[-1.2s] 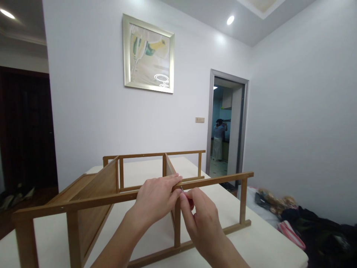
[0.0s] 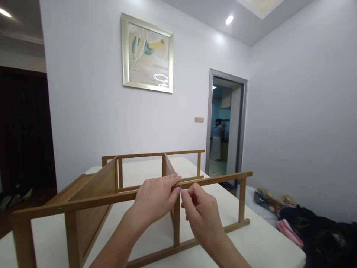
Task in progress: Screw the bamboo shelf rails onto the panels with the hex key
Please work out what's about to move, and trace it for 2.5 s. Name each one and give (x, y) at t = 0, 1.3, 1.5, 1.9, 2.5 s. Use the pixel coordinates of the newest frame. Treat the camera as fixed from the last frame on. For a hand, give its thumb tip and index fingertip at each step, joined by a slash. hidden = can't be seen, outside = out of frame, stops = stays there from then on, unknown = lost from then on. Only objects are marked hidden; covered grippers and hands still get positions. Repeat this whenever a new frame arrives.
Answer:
bamboo shelf frame: (168, 170) (170, 169) (169, 169) (170, 170) (170, 180)
metal hex key: (181, 189) (183, 194) (190, 203) (212, 244) hidden
left hand: (176, 186)/(183, 178) (177, 186)/(183, 177) (178, 186)/(183, 177) (178, 188)/(180, 176) (163, 232)/(172, 210)
right hand: (183, 189)/(187, 203) (187, 197)/(185, 207) (196, 206)/(195, 220) (209, 223)/(208, 233) (200, 241)/(200, 240)

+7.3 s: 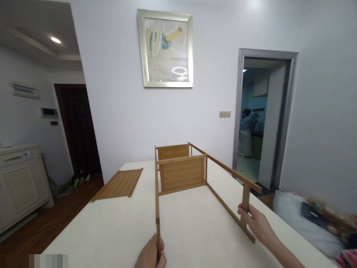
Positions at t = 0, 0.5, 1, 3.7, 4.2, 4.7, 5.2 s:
bamboo shelf frame: (182, 173) (190, 176) (190, 178) (199, 205) (196, 202) stops
left hand: (161, 251)/(163, 250) (141, 228)/(145, 225) (136, 225)/(136, 223) outside outside outside outside/(204, 251)
right hand: (239, 206)/(239, 208) (230, 239)/(233, 239) (208, 243)/(212, 238) outside/(224, 263) outside outside/(223, 258) outside/(233, 246)

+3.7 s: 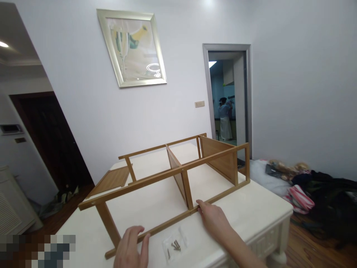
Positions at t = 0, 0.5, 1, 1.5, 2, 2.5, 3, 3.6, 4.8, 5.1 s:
bamboo shelf frame: (177, 171) (176, 171) (175, 171) (174, 172) (175, 172) (174, 171) (173, 171) (171, 167) stops
left hand: (145, 234)/(143, 229) (186, 215)/(185, 209) (185, 214)/(185, 216) (185, 207)/(182, 198) (184, 213)/(186, 216) (181, 210)/(183, 212) (190, 212)/(187, 222) (175, 194)/(182, 197) (173, 194)/(177, 196) (174, 193)/(179, 196)
right hand: (203, 207)/(197, 203) (202, 208)/(197, 210) (201, 208)/(197, 200) (206, 201)/(202, 190) (207, 205)/(199, 204) (193, 206)/(193, 210) (192, 205)/(192, 208) (189, 195)/(189, 199) (189, 213)/(182, 207) (186, 217)/(178, 211)

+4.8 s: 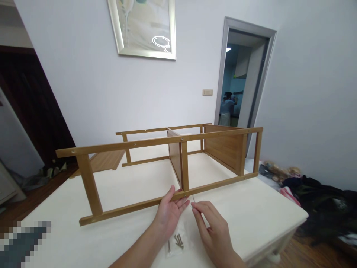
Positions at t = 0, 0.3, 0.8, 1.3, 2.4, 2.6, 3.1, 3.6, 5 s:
metal hex key: (194, 199) (187, 204) (189, 203) (189, 203) (189, 203) (190, 206) (189, 203) stops
right hand: (197, 212)/(189, 205) (192, 216)/(184, 209) (195, 214)/(187, 209) (195, 214)/(185, 206) (195, 211)/(191, 207) (197, 209)/(193, 208) (196, 211)/(191, 205) (196, 218)/(184, 207) (193, 211)/(187, 206)

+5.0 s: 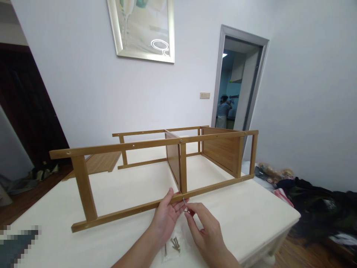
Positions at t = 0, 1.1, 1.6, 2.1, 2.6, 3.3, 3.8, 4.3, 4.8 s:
right hand: (190, 213)/(184, 208) (191, 213)/(187, 209) (191, 213)/(190, 219) (191, 215)/(185, 213) (190, 218)/(184, 211) (189, 212)/(183, 211) (190, 212)/(185, 199) (193, 215)/(182, 206) (191, 214)/(182, 207)

